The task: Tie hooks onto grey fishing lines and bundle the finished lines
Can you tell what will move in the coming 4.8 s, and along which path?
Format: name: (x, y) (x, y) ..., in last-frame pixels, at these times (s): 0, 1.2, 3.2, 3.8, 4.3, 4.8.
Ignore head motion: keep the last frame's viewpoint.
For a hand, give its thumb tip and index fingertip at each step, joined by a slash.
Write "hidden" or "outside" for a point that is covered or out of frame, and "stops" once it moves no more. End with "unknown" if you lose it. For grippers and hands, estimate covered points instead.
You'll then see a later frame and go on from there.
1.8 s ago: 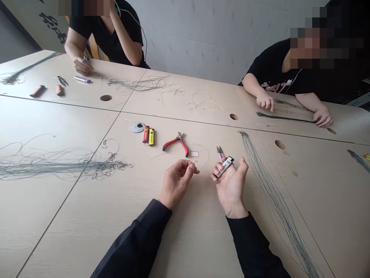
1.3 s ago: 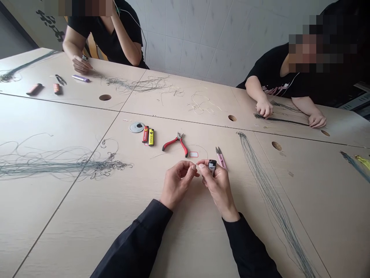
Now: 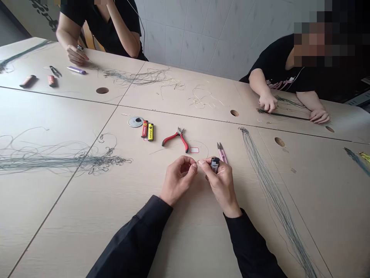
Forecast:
black and white lighter: (215, 164) (214, 167) hidden (267, 129) (225, 116) (137, 155)
left hand: (199, 164)/(196, 167) (197, 165)/(196, 168) (198, 175)/(200, 178) (197, 171)/(198, 176) (199, 180)/(202, 178) (204, 177)/(204, 177)

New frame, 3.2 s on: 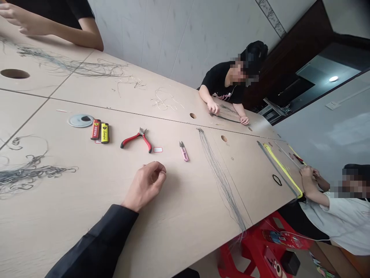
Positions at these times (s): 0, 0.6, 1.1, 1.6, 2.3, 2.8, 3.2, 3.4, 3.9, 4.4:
black and white lighter: hidden (215, 130) (184, 119) (85, 163) (66, 161) (82, 163) (78, 165) (80, 166) (79, 168) (71, 169)
left hand: (162, 173)/(164, 176) (161, 170)/(162, 175) (163, 178)/(166, 177) (168, 175)/(168, 175) (163, 172)/(153, 176) (169, 176)/(163, 175) (165, 178)/(164, 174) (164, 181)/(165, 175) (162, 180)/(159, 176) (167, 176)/(161, 173)

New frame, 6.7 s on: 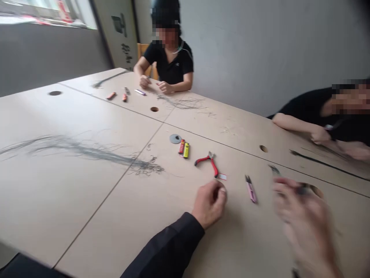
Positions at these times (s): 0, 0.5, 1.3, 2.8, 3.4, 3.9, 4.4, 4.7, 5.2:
black and white lighter: (252, 177) (250, 194) (252, 195) (250, 197) (246, 197) (247, 197) (247, 199) (250, 197) (245, 197)
grey fishing line with hook: (234, 178) (233, 191) (236, 194) (233, 190) (234, 194) (233, 192) (231, 193) (233, 191) (233, 195)
left hand: (223, 191)/(225, 196) (229, 194)/(235, 189) (232, 195)/(236, 195) (232, 190)/(228, 192) (233, 194)/(232, 196) (233, 195)/(231, 196) (233, 196)/(229, 197) (233, 192)/(230, 192) (235, 196)/(233, 197)

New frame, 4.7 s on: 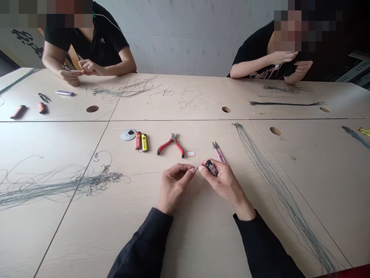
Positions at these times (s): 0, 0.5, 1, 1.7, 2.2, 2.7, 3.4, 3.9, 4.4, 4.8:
black and white lighter: (212, 168) (209, 169) (209, 170) (206, 170) (201, 172) (193, 188) (198, 174) (197, 175) (219, 166) (200, 172)
grey fishing line with hook: (196, 168) (198, 172) (198, 173) (191, 172) (183, 165) (176, 165) (192, 171) (193, 172) (188, 166) (193, 171)
left hand: (195, 169)/(194, 171) (199, 173)/(199, 173) (199, 175)/(198, 176) (194, 171)/(193, 173) (183, 162)/(180, 165) (176, 159)/(175, 163) (190, 171)/(190, 173) (190, 174)/(191, 174) (186, 169)/(186, 170) (191, 172)/(190, 173)
right hand: (200, 166)/(199, 172) (200, 171)/(205, 176) (200, 172)/(204, 178) (207, 160)/(201, 172) (189, 173)/(188, 167) (183, 187)/(188, 193) (198, 163)/(206, 179) (198, 164)/(206, 182) (227, 152)/(210, 167) (199, 161)/(206, 180)

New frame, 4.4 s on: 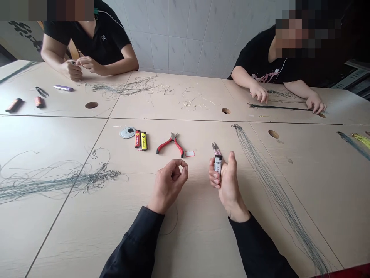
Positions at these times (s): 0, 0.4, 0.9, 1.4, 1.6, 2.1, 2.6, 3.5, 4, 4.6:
black and white lighter: (217, 167) (198, 172) (198, 174) (197, 174) (204, 173) (197, 174) (210, 163) (207, 168) stops
grey fishing line with hook: (187, 166) (192, 170) (193, 171) (193, 172) (190, 169) stops
left hand: (185, 169)/(185, 170) (189, 172)/(189, 173) (190, 172)/(190, 173) (190, 173)/(191, 173) (188, 171)/(189, 172) (190, 173)/(191, 173) (188, 170)/(188, 171) (193, 171)/(192, 173) (192, 168)/(190, 172) (191, 167)/(190, 170)
right hand: (226, 153)/(209, 167) (198, 161)/(205, 180) (198, 163)/(207, 180) (201, 164)/(206, 181) (207, 160)/(209, 180) (197, 164)/(205, 181) (206, 158)/(202, 168) (194, 168)/(199, 177) (195, 167)/(195, 174) (194, 168)/(193, 173)

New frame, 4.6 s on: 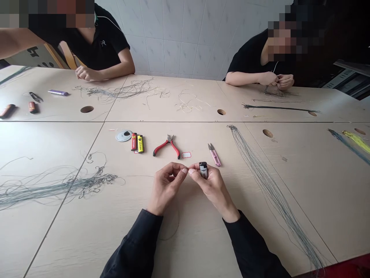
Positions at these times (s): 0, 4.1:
black and white lighter: (203, 170) (236, 171)
left hand: (187, 168)/(186, 172) (173, 163)/(173, 175)
right hand: (190, 169)/(189, 175) (220, 170)/(219, 171)

